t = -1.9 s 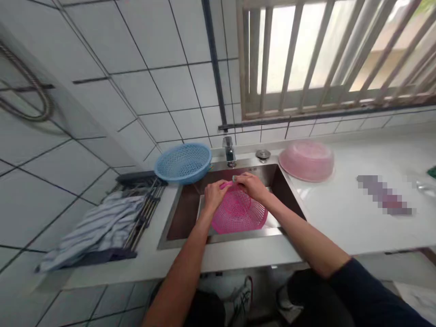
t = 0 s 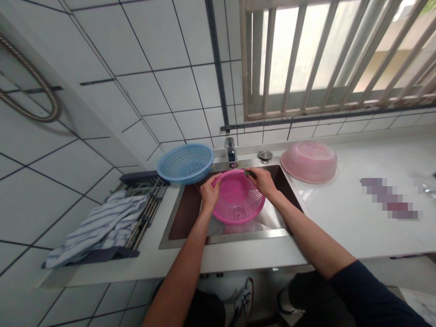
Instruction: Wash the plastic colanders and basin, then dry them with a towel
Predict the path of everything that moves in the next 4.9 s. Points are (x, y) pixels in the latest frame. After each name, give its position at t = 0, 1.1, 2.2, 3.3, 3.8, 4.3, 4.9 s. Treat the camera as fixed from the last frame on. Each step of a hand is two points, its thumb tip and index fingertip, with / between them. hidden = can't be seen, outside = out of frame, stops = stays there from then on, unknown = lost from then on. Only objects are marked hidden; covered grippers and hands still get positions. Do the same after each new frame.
bright pink plastic colander: (238, 196) (239, 201) (236, 207) (232, 201) stops
green scouring pad: (249, 174) (244, 177) (238, 199) (228, 190) (244, 182) (263, 165) (237, 188)
left hand: (220, 179)/(221, 174) (229, 183)/(231, 177) (228, 183)/(228, 185) (227, 179)/(229, 182) stops
right hand: (249, 176)/(243, 172) (244, 181)/(238, 176) (232, 200)/(229, 193) (235, 195)/(224, 193) (253, 173)/(247, 172) (263, 164)/(259, 159) (237, 187)/(238, 185)

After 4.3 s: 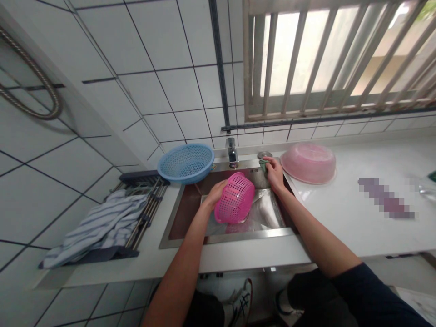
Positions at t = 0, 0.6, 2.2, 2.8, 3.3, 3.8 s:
green scouring pad: (264, 165) (237, 188) (232, 184) (236, 176) (239, 177) (237, 184)
right hand: (263, 164)/(260, 159) (238, 187)/(238, 185) (233, 192)/(224, 189) (238, 185)/(231, 182) stops

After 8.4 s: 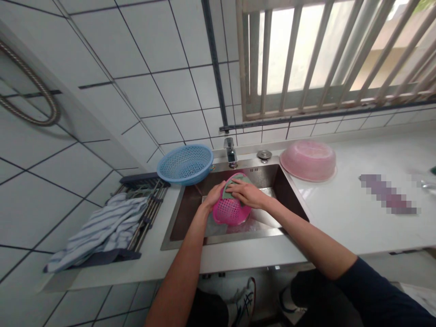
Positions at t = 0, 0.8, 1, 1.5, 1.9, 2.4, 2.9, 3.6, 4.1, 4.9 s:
green scouring pad: (233, 189) (239, 194) (240, 194) (232, 193) (242, 188) (237, 189) (233, 192) (240, 192) (238, 195) (234, 186)
right hand: (234, 193)/(225, 191) (236, 187)/(229, 182) (236, 187)/(230, 181) (233, 196)/(223, 194) (243, 182)/(235, 176) (237, 187)/(229, 182) (232, 195)/(223, 194) (238, 185)/(231, 181) (233, 191)/(227, 185) (230, 196)/(221, 191)

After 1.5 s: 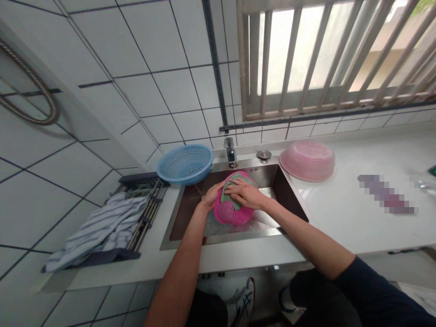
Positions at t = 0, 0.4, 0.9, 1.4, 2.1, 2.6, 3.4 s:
green scouring pad: (232, 193) (242, 188) (237, 189) (233, 192) (240, 192) (238, 195) (234, 187)
right hand: (233, 196)/(223, 194) (242, 182)/(235, 176) (237, 187)/(229, 183) (232, 195)/(223, 194) (238, 185)/(231, 181) (233, 191)/(227, 185) (229, 196)/(221, 191)

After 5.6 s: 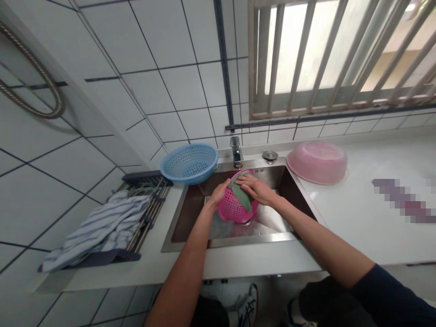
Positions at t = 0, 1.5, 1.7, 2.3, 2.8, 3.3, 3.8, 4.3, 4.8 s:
bright pink plastic colander: (238, 197) (238, 207) (237, 207) (238, 199) (238, 199) (236, 198) (236, 196) (237, 200) (240, 198)

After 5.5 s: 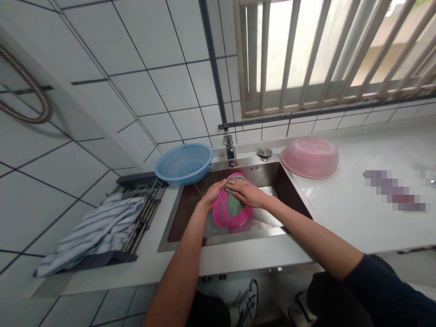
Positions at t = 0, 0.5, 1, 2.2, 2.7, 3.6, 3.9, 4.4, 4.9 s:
bright pink plastic colander: (232, 202) (232, 198) (232, 198) (234, 197) (233, 198) (232, 194) (231, 197) (240, 197) (234, 202)
green scouring pad: (235, 199) (235, 196) (235, 194) (242, 189) (242, 190) (240, 187) (231, 187) (245, 185) (233, 192)
right hand: (232, 193)/(224, 186) (233, 193)/(223, 190) (234, 191)/(224, 188) (239, 183)/(231, 177) (239, 186)/(229, 180) (237, 184)/(238, 179) (232, 192)/(225, 186) (245, 177)/(239, 173) (233, 193)/(224, 189)

